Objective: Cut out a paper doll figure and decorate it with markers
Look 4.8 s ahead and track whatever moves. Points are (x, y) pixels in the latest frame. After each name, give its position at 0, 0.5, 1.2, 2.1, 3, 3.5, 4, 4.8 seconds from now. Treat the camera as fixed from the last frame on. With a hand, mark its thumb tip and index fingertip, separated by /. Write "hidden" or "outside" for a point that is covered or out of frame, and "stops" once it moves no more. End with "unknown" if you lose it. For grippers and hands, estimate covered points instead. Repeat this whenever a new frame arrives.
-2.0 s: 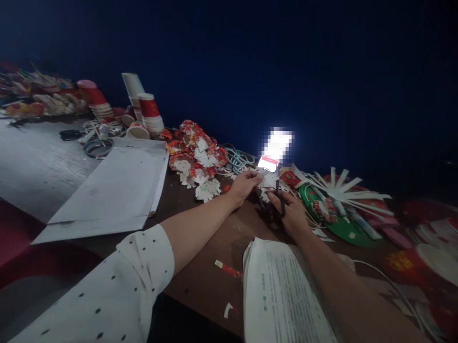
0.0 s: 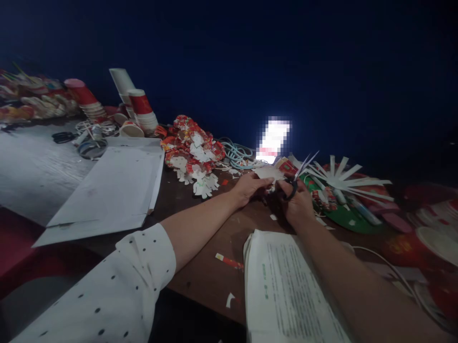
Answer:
black-handled scissors: (296, 177) (267, 182) (266, 185) (265, 184) (266, 185) (266, 185) (265, 184) (279, 187)
white paper doll cutout: (268, 176) (262, 168) (253, 156) stops
right hand: (279, 180)/(283, 173) (266, 186)/(261, 189) (259, 191)/(258, 192) (259, 191)/(258, 193) (260, 190)/(259, 194) (260, 192)/(260, 196) (258, 194)/(259, 198) (268, 188)/(272, 180)

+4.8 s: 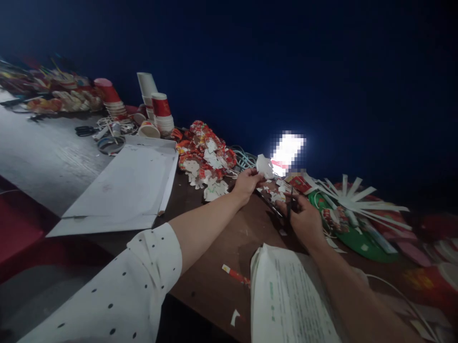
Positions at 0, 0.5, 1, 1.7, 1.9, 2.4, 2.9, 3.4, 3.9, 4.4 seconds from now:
black-handled scissors: (291, 202) (288, 198) (289, 198) (289, 201) (292, 202) (290, 203) (287, 200) (306, 188) (298, 194) (303, 191)
white paper doll cutout: (264, 167) (270, 170) (273, 175) (280, 181) (279, 181) (280, 183) (278, 185) (281, 193) stops
left hand: (265, 174)/(262, 172) (271, 179)/(264, 177) (274, 180)/(265, 179) (280, 181)/(270, 184) (278, 181)/(269, 184) (279, 182)/(269, 187) (276, 183)/(268, 189) (275, 194)/(268, 198) (276, 198)/(270, 199) (277, 192)/(270, 190)
right hand: (279, 202)/(283, 193) (282, 201)/(283, 193) (285, 200)/(284, 195) (285, 201)/(284, 197) (287, 202)/(285, 198) (285, 204)/(284, 198) (284, 204)/(282, 199) (297, 192)/(292, 191) (290, 196)/(289, 189) (290, 196)/(290, 188)

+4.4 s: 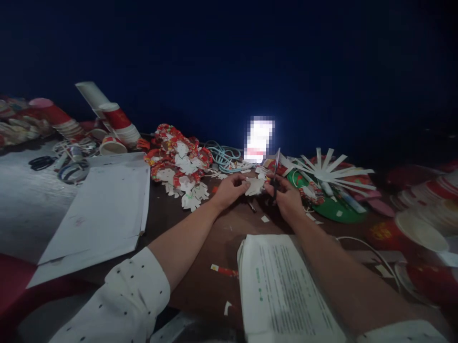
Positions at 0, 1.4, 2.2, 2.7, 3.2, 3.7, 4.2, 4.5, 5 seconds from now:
black-handled scissors: (276, 177) (256, 190) stops
white paper doll cutout: (255, 185) (241, 170) stops
left hand: (252, 185)/(246, 182) (249, 175)/(246, 175) (250, 177)/(247, 176) (251, 177)/(247, 176) (250, 177)/(247, 177) (250, 177)/(247, 178) (251, 177)/(249, 178) (251, 179)/(249, 180) (249, 173)/(248, 182)
right hand: (263, 186)/(265, 176) (252, 195)/(249, 192) (254, 195)/(249, 192) (251, 196)/(248, 195) (251, 196)/(248, 194) (251, 197)/(248, 196) (250, 197)/(248, 193) stops

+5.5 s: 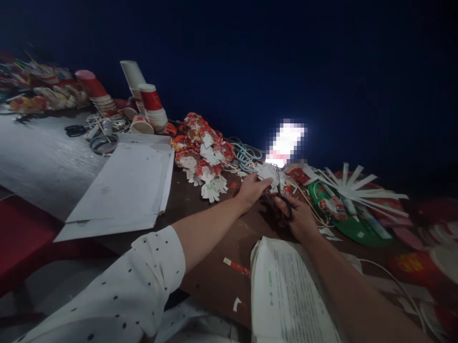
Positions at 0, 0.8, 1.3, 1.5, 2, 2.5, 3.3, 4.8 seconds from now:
black-handled scissors: (279, 192) (279, 192) (279, 192) (280, 192) (286, 190) (307, 184) (304, 187) (308, 187)
white paper doll cutout: (268, 173) (269, 175) (269, 175) (270, 175) (271, 175) (283, 182) (281, 191) (284, 191)
left hand: (273, 178)/(269, 182) (274, 180)/(271, 186) (273, 180)/(271, 187) (273, 180)/(271, 186) (275, 179)/(272, 187) (287, 189)/(282, 194) (283, 188)/(275, 189) (279, 191)/(275, 191)
right hand: (274, 199)/(269, 194) (275, 200)/(269, 195) (273, 200)/(269, 196) (273, 200)/(269, 196) (276, 196)/(276, 191) (292, 191)/(294, 180) (289, 193)/(292, 184) (292, 192)/(297, 182)

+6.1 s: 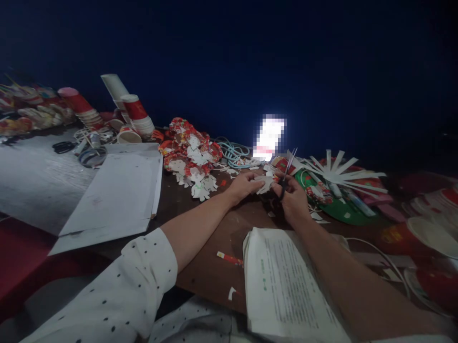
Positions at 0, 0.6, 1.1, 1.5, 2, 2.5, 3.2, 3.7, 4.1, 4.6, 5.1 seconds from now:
black-handled scissors: (285, 177) (282, 178) (280, 178) (271, 181) (265, 186) stops
white paper doll cutout: (266, 180) (261, 177) (259, 173) (253, 166) (251, 164) (255, 164) stops
left hand: (266, 182)/(263, 180) (267, 180)/(264, 175) (267, 177)/(263, 176) (263, 173)/(258, 173) (260, 169)/(255, 171) (260, 170)/(256, 172) stops
right hand: (270, 184)/(275, 174) (268, 184)/(272, 175) (267, 184)/(270, 176) (265, 185)/(262, 181) (262, 189)/(257, 186) stops

